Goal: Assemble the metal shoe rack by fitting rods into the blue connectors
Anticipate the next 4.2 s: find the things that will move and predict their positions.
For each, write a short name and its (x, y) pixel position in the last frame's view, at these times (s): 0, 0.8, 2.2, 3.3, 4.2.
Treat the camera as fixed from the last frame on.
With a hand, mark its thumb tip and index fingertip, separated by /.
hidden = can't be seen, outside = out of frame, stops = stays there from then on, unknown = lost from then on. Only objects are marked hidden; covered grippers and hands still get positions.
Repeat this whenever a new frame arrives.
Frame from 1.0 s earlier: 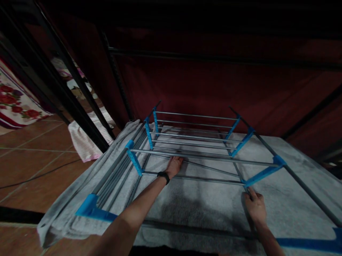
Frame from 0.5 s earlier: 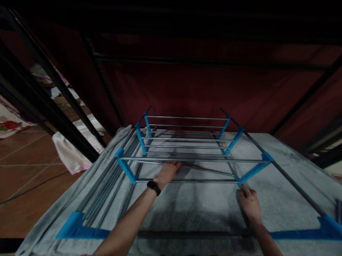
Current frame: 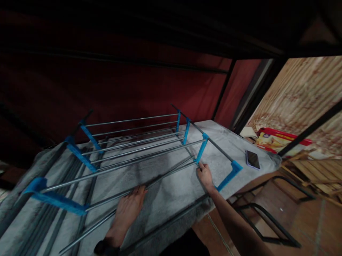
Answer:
loose metal rod: (150, 184) (153, 198) (156, 185) (157, 180) (157, 179)
left hand: (142, 192)/(144, 189) (147, 205)/(150, 203) (143, 198)/(147, 194) (146, 189)/(149, 184) (146, 188)/(149, 183)

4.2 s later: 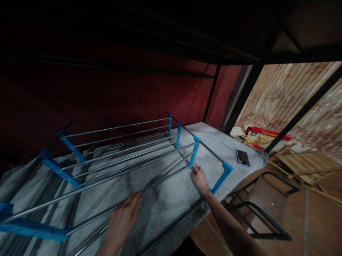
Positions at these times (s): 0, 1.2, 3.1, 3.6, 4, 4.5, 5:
loose metal rod: (150, 188) (138, 188) (154, 187) (155, 188) (156, 188) (157, 186) (149, 180)
metal shoe rack with blue connectors: (142, 161) (149, 163) (135, 175) (135, 175) (135, 175) (135, 175) (132, 177)
left hand: (137, 200)/(141, 193) (134, 194)/(141, 185) unknown
right hand: (195, 173)/(192, 167) (192, 177)/(190, 170) (97, 232)/(90, 233) (104, 232)/(97, 235) (112, 229)/(101, 232) (122, 220)/(110, 222) (110, 212)/(97, 214)

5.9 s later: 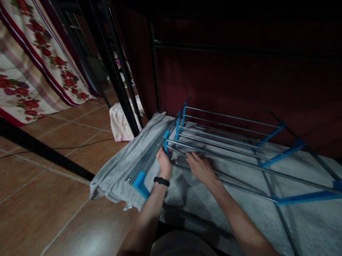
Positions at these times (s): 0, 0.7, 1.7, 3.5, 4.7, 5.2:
loose metal rod: (222, 174) (230, 178) (229, 170) (224, 165) (220, 165) (221, 165)
metal shoe rack with blue connectors: (226, 159) (226, 159) (223, 158) (227, 150) (221, 155) (221, 155)
left hand: (160, 144)/(167, 150) (160, 141)/(166, 148) (159, 143)/(169, 149) (230, 174)/(232, 172) (235, 173)/(234, 173) (235, 173)/(234, 173)

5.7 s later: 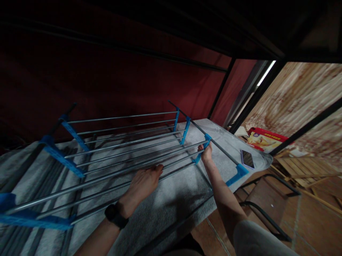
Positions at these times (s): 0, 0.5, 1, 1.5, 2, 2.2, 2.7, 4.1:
right hand: (209, 139)/(204, 148) (208, 139)/(205, 147) (208, 140)/(204, 144) (207, 145)/(202, 147) (202, 148)/(201, 147) (201, 148)/(201, 147) (201, 152)/(200, 150) (201, 153)/(199, 148)

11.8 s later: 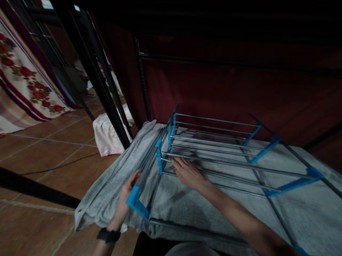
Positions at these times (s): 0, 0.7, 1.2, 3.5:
metal shoe rack with blue connectors: (213, 156) (213, 156) (216, 163) (207, 163)
left hand: (142, 179)/(142, 175) (141, 219)/(145, 214) (147, 222)/(151, 223) (173, 136)/(172, 131)
right hand: (176, 170)/(167, 162) (195, 230)/(185, 223) (195, 233)/(186, 224) (184, 139)/(181, 139)

